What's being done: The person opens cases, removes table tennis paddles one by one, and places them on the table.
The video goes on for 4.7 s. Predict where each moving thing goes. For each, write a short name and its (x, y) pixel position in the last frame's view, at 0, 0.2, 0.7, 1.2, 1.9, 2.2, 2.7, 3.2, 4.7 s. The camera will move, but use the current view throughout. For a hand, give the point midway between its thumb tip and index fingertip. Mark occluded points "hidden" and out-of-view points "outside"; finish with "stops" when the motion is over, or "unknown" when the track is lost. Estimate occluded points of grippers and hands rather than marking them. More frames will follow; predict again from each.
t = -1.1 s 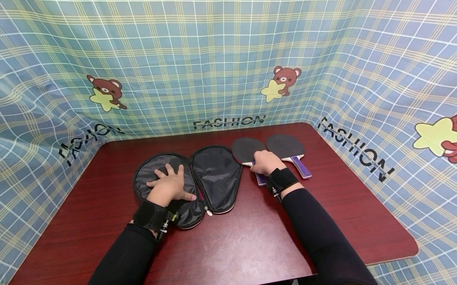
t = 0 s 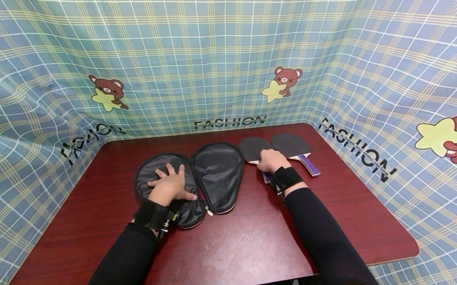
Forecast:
maroon paddle case with black lining: hidden (193, 182) (192, 183) (193, 183) (192, 183) (193, 182) (198, 177) (209, 175) (219, 175)
right hand: (263, 167) (261, 166) (237, 160) (236, 173) stops

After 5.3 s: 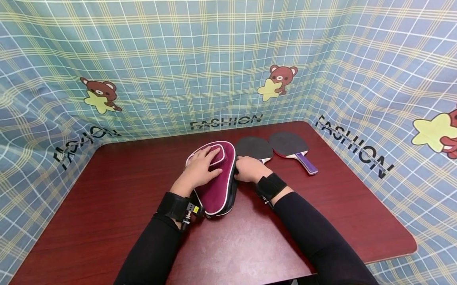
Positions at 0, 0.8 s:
left hand: (221, 159) (210, 165)

